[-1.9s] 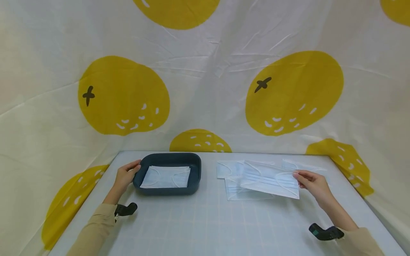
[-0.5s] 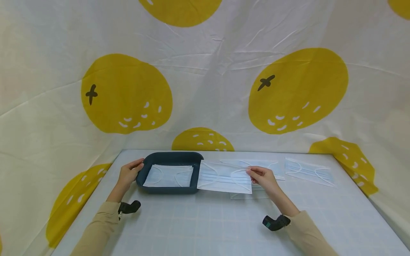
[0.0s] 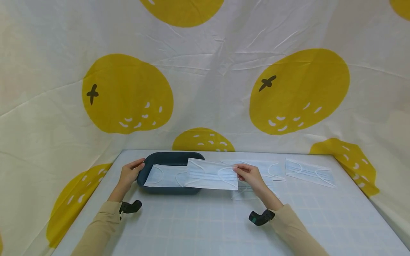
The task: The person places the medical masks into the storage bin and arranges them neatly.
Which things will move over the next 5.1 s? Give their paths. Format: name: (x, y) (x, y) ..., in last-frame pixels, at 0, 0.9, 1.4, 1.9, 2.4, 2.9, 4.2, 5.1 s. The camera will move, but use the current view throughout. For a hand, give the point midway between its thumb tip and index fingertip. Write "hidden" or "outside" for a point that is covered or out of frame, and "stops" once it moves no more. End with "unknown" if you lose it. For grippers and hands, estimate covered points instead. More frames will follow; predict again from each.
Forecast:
light blue medical mask: (212, 174) (189, 169) (180, 168) (174, 170) (169, 171) (168, 174) stops
right hand: (234, 168) (211, 161) (201, 159) (193, 160) (187, 161) (185, 164) (191, 166) (209, 170)

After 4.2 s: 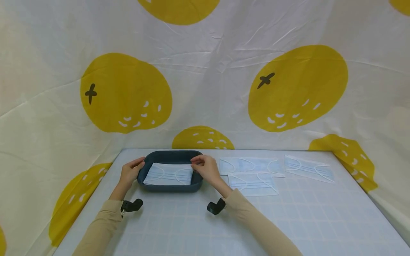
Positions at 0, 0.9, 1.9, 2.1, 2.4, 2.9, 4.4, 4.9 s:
right hand: (190, 164) (208, 168) (248, 178) (258, 180) (272, 183) (295, 184) (334, 170) (335, 170)

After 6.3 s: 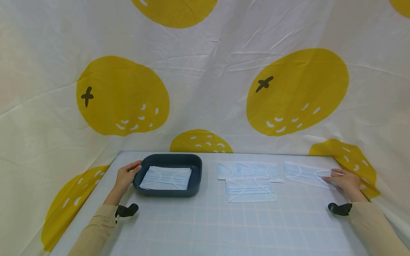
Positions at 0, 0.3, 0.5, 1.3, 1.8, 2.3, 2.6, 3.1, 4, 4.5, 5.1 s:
light blue medical mask: (308, 175) (308, 176) (307, 177) (308, 179) (309, 179) (309, 181) (310, 181) (313, 181) (317, 182) (313, 179) (296, 178)
right hand: (332, 175) (331, 175) (331, 176) (330, 175) (330, 177) (333, 179) (335, 180) (339, 181) (346, 182) (342, 178) (323, 175)

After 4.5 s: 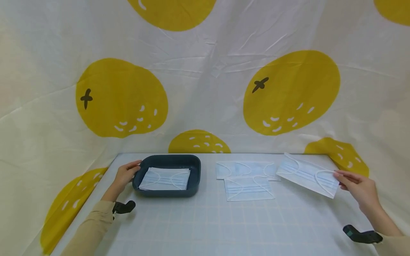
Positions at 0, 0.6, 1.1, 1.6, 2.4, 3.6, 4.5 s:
light blue medical mask: (308, 176) (293, 175) (279, 177) (259, 179) (238, 179) (202, 178) (179, 173)
right hand: (336, 175) (318, 172) (305, 172) (285, 173) (260, 171) (222, 169) (198, 163)

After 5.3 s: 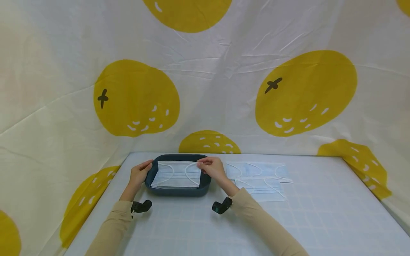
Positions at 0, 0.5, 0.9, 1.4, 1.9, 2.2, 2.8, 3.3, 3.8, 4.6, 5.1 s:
right hand: (196, 164) (191, 165) (192, 164) (192, 167) (193, 167) (193, 166) (204, 166) (223, 168) (241, 174) (274, 177) (280, 179)

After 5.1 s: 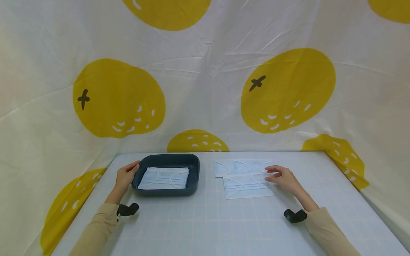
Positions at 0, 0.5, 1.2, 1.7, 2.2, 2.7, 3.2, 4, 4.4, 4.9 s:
light blue medical mask: (247, 186) (247, 186) (247, 186) (246, 185) (245, 185) (245, 185) (244, 183) (232, 176) (218, 176) (200, 175)
right hand: (266, 176) (265, 175) (264, 178) (264, 178) (262, 174) (263, 171) (263, 169) (253, 164) (239, 163) (220, 162)

